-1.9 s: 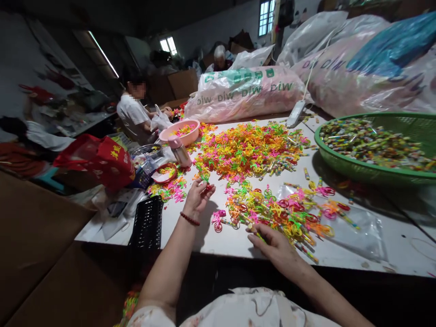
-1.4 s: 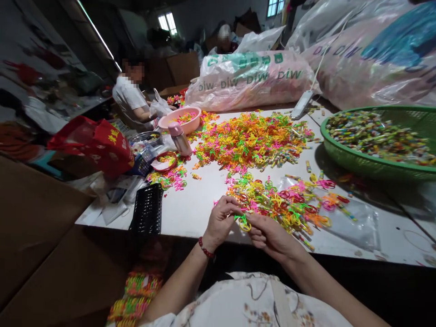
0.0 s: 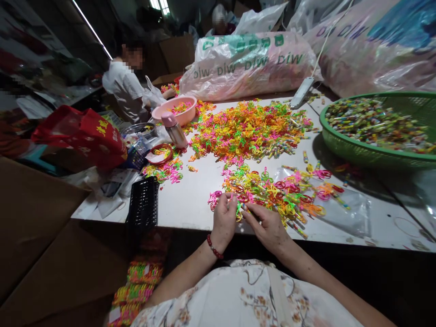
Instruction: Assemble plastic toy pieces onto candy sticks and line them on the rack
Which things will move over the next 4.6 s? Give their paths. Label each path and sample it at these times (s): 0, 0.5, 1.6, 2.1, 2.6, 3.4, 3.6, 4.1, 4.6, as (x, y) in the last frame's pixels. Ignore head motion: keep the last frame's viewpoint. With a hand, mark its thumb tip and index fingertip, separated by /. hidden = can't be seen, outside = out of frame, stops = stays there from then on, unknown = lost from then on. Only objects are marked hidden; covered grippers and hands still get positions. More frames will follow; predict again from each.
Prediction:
green and pink plastic toy bicycle: hidden hidden hidden (222, 167) (229, 194) (240, 200) (240, 201) (238, 210) hidden
candy stick: hidden hidden hidden (288, 172) (254, 193) (246, 205) (246, 206) (243, 215) hidden
left hand: (236, 197)/(237, 198) (236, 197)/(238, 193) (227, 166)/(223, 169) (222, 163)/(220, 166) (230, 182)/(225, 181) (237, 194)/(238, 193) (235, 195)/(238, 192) (238, 199)/(238, 194) (219, 170)/(217, 171)
right hand: (244, 212)/(241, 212) (246, 217)/(239, 216) (304, 151)/(304, 158) (284, 176)/(281, 176) (251, 195)/(246, 190) (244, 208)/(242, 207) (245, 210)/(241, 208) (243, 219)/(236, 218) (292, 191)/(284, 190)

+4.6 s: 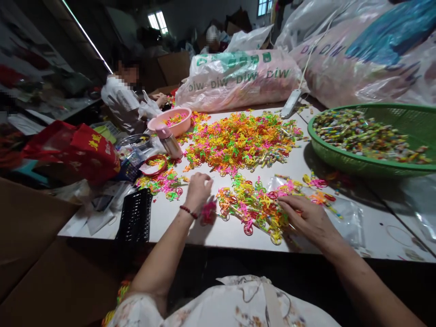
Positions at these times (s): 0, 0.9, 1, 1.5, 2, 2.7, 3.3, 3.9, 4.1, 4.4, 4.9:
yellow and green plastic toy bicycle: hidden (223, 177) (221, 179) (215, 200) (219, 205) (230, 209) (231, 210) (230, 212) (231, 210) (235, 207) (242, 210)
candy stick: hidden hidden (304, 164) (291, 174) (276, 185) (241, 218) (241, 219) (238, 221) (239, 218) (241, 210) (247, 210)
left hand: (210, 182)/(208, 182) (226, 172)/(220, 176) (224, 176)/(218, 178) (214, 196)/(210, 194) (220, 200)/(216, 197) (229, 204)/(227, 202) (231, 205)/(227, 203) (223, 209)/(222, 205) (225, 207)/(223, 204) (231, 198)/(229, 196) (237, 194)/(238, 200)
right hand: (281, 202)/(274, 200) (302, 165)/(304, 165) (300, 166)/(303, 164) (296, 175)/(298, 176) (271, 184)/(271, 183) (242, 216)/(240, 214) (242, 215)/(241, 216) (233, 221)/(235, 224) (235, 220)/(234, 226) (241, 213)/(239, 215) (246, 213)/(246, 211)

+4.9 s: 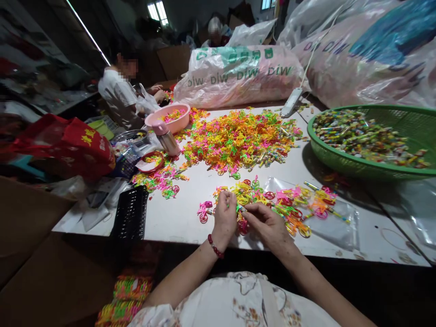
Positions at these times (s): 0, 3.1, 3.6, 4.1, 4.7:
bunch of white-capped candy sticks: hidden hidden hidden (249, 200) (254, 209)

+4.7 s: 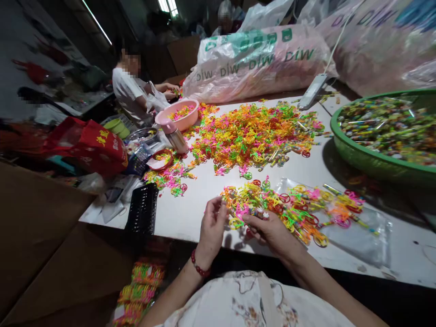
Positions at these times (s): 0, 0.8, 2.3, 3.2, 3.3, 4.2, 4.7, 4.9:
yellow plastic toy bicycle: (228, 207) (225, 218) (236, 228) hidden hidden hidden hidden hidden
bunch of white-capped candy sticks: (262, 215) (262, 222) (253, 236) (283, 225) (276, 225) (258, 226) (258, 232) (255, 237)
pink plastic toy bicycle: hidden hidden hidden hidden (220, 171) (237, 223) (238, 229) (237, 231)
left hand: (224, 205)/(225, 199) (228, 209)/(228, 205) (235, 210)/(232, 222) (222, 170)/(217, 170) (222, 168)/(217, 168) (237, 207)/(238, 207) (239, 209)/(237, 208) (240, 210)/(237, 209)
right hand: (241, 214)/(250, 224) (246, 219)/(244, 216) (241, 237)/(240, 240) (279, 229)/(270, 214) (268, 228)/(265, 219) (247, 223)/(245, 227) (247, 229)/(244, 227) (245, 235)/(242, 235)

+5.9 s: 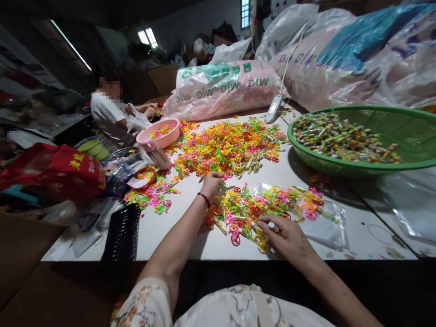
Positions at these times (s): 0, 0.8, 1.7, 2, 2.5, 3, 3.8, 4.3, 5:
bunch of white-capped candy sticks: (271, 225) (229, 228) (226, 236) (224, 239) (226, 224) hidden hidden hidden hidden
pink and green plastic toy bicycle: hidden (219, 230) (218, 238) (218, 241) hidden hidden hidden hidden hidden
candy stick: hidden hidden hidden hidden hidden (243, 173) (227, 189) (236, 234) (229, 247)
left hand: (228, 178)/(221, 178) (217, 220)/(215, 216) (214, 220)/(217, 226) (214, 220)/(215, 229) unknown
right hand: (258, 223)/(256, 227) (228, 229)/(223, 223) (223, 235)/(226, 243) (223, 240)/(225, 249) (230, 227)/(228, 229) (245, 178)/(243, 178) (228, 193)/(224, 194) (236, 238)/(232, 236) (231, 245)/(226, 241)

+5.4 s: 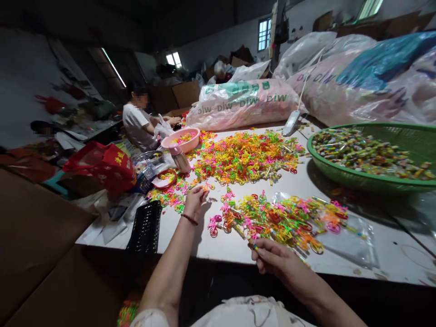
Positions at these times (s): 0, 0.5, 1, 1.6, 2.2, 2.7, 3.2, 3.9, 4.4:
candy stick: (252, 246) (246, 231) (246, 238) (247, 239) (250, 242) hidden hidden hidden hidden
orange plastic toy bicycle: (205, 189) (233, 229) (236, 239) (237, 240) (240, 237) hidden hidden hidden hidden
pink and red plastic toy bicycle: hidden hidden hidden hidden hidden (229, 190) (210, 192) (220, 216) (229, 222)
candy stick: hidden hidden hidden hidden hidden (276, 180) (274, 175) (242, 203) (238, 217)
left hand: (206, 189)/(204, 186) (239, 234)/(235, 217) (234, 222)/(234, 231) (235, 223)/(232, 231) (235, 220)/(237, 229) (232, 197)/(227, 192) (212, 188)/(212, 190) (217, 208)/(219, 217) (228, 214)/(229, 221)
right hand: (257, 247)/(252, 248) (246, 231)/(243, 235) (244, 239)/(245, 247) (247, 243)/(243, 239) (248, 244)/(244, 246) (277, 183)/(278, 187) (273, 178)/(274, 179) (241, 208)/(238, 206) (238, 220)/(236, 220)

